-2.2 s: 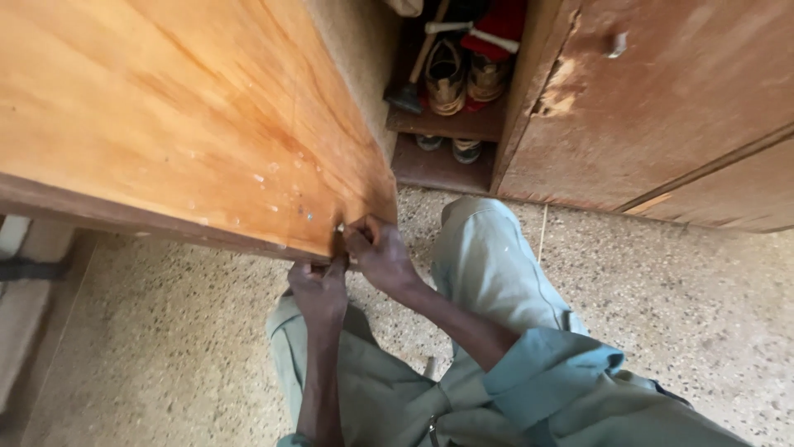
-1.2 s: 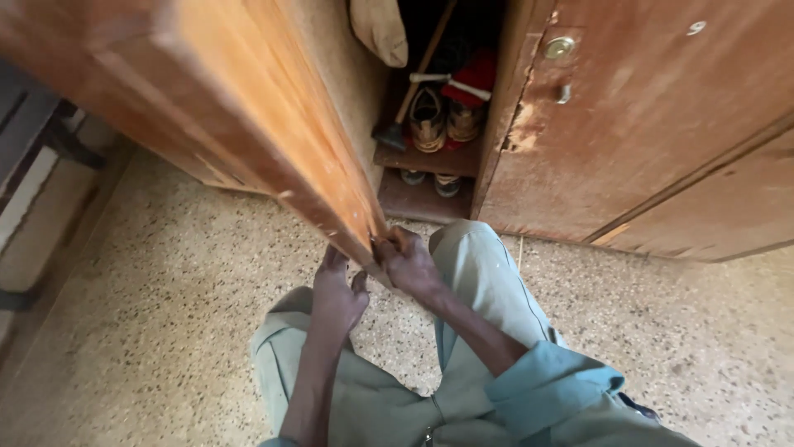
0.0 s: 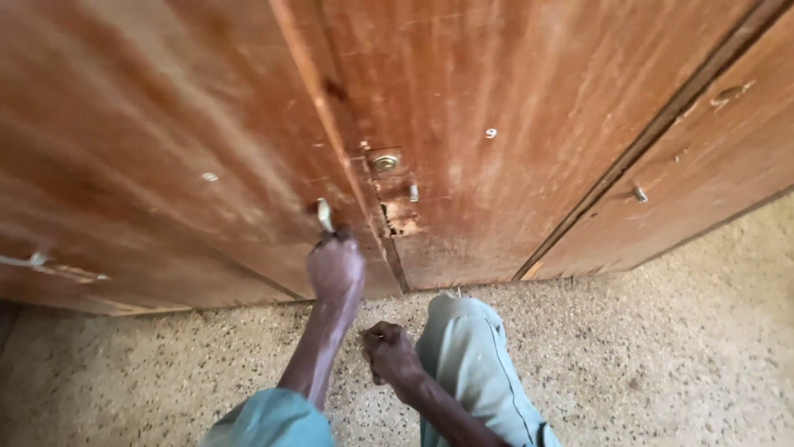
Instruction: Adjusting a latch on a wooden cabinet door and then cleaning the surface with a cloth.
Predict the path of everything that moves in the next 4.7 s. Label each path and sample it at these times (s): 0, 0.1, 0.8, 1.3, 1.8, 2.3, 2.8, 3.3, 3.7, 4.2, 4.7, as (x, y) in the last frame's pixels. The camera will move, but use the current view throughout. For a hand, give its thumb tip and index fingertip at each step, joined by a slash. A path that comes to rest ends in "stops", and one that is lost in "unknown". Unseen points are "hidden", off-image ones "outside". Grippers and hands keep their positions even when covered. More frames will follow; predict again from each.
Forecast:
wooden cabinet door numbered 8: (230, 174) (228, 173) (229, 174) (235, 169) (231, 175) (225, 179) (225, 206) (231, 182) (236, 178) (233, 166) (240, 171)
left hand: (350, 240)/(342, 249) (346, 242)/(341, 245) (345, 235)/(343, 235) (350, 233)/(349, 246) (330, 210)/(346, 226) (341, 207)/(348, 239) (332, 243)/(339, 264) (343, 210)/(353, 229) (346, 208)/(341, 245) (344, 192)/(347, 221) (346, 207)/(350, 217)
right hand: (362, 335)/(363, 350) (361, 336)/(365, 348) (358, 339)/(359, 356) (367, 349)/(371, 363) (361, 345)/(361, 356) (358, 341)/(360, 352) (347, 352)/(357, 355) (353, 357)/(352, 364) (352, 354)/(362, 366) (352, 357)/(359, 366) (358, 347)/(362, 363)

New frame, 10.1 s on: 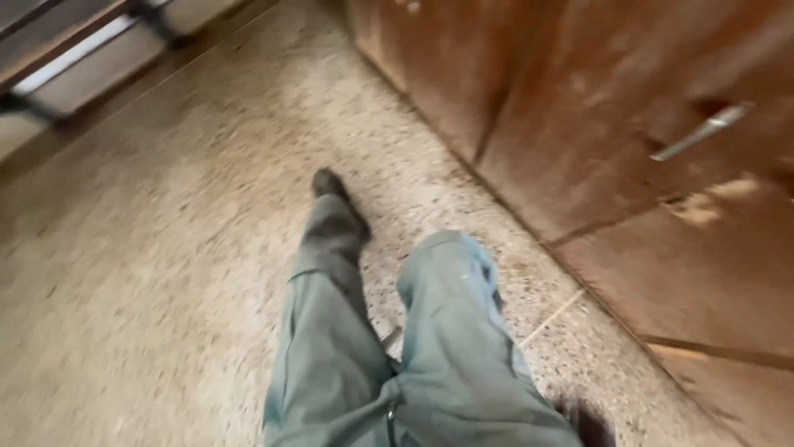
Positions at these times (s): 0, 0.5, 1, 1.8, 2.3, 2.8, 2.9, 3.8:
blue cloth: hidden hidden (601, 241) (535, 150) (629, 139) (708, 113) (701, 126) (666, 141)
small metal screwdriver: hidden hidden hidden (565, 289) (562, 276) (566, 264) (563, 263) (571, 247)

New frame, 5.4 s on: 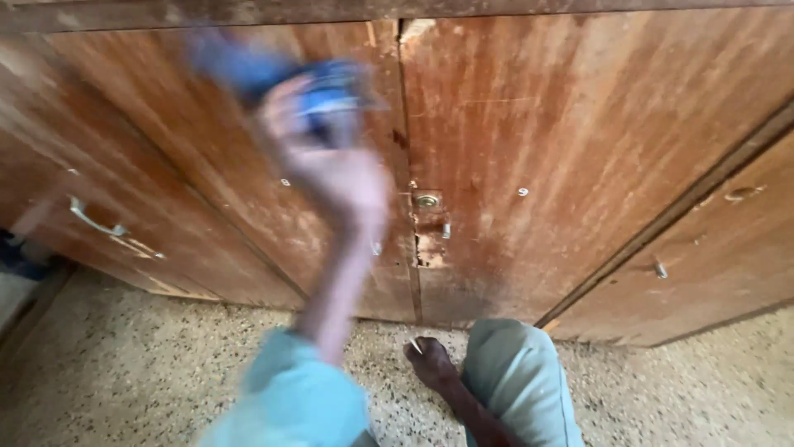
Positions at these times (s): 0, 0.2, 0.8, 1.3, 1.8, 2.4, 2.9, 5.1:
blue cloth: (298, 89) (546, 157) (423, 232) (449, 230) (468, 232) (426, 319) outside (672, 258)
small metal screwdriver: (416, 346) (421, 348) (417, 343) (414, 339) hidden hidden (439, 376) hidden
left hand: (326, 104)/(320, 99) (515, 193)/(540, 179) (429, 225)/(404, 217) (441, 226)/(423, 217) (456, 234)/(439, 227) (410, 330)/(403, 308) (432, 411)/(430, 387) unknown
right hand: (416, 347)/(423, 356) (411, 347)/(420, 358) (414, 354)/(423, 363) (442, 346)/(447, 347) (478, 357)/(480, 350) (432, 345)/(432, 331) (432, 365)/(429, 367) (651, 257)/(701, 255)

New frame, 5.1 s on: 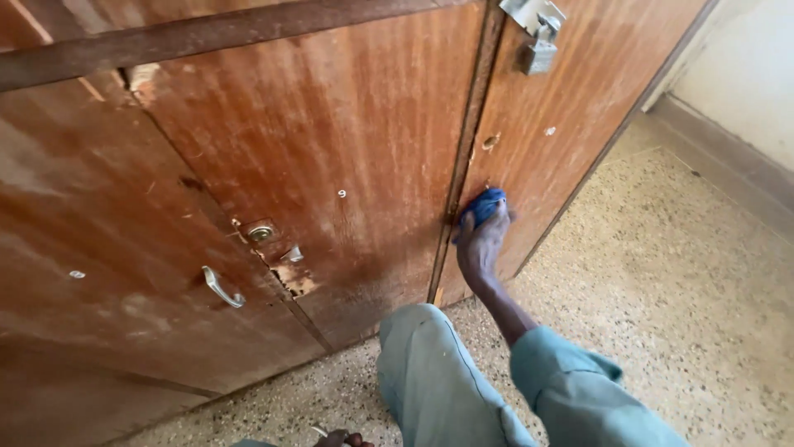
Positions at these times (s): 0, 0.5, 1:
blue cloth: (484, 207) (482, 235) (478, 232)
right hand: (472, 212)/(500, 198) (490, 210)/(488, 220) (487, 206)/(485, 212)

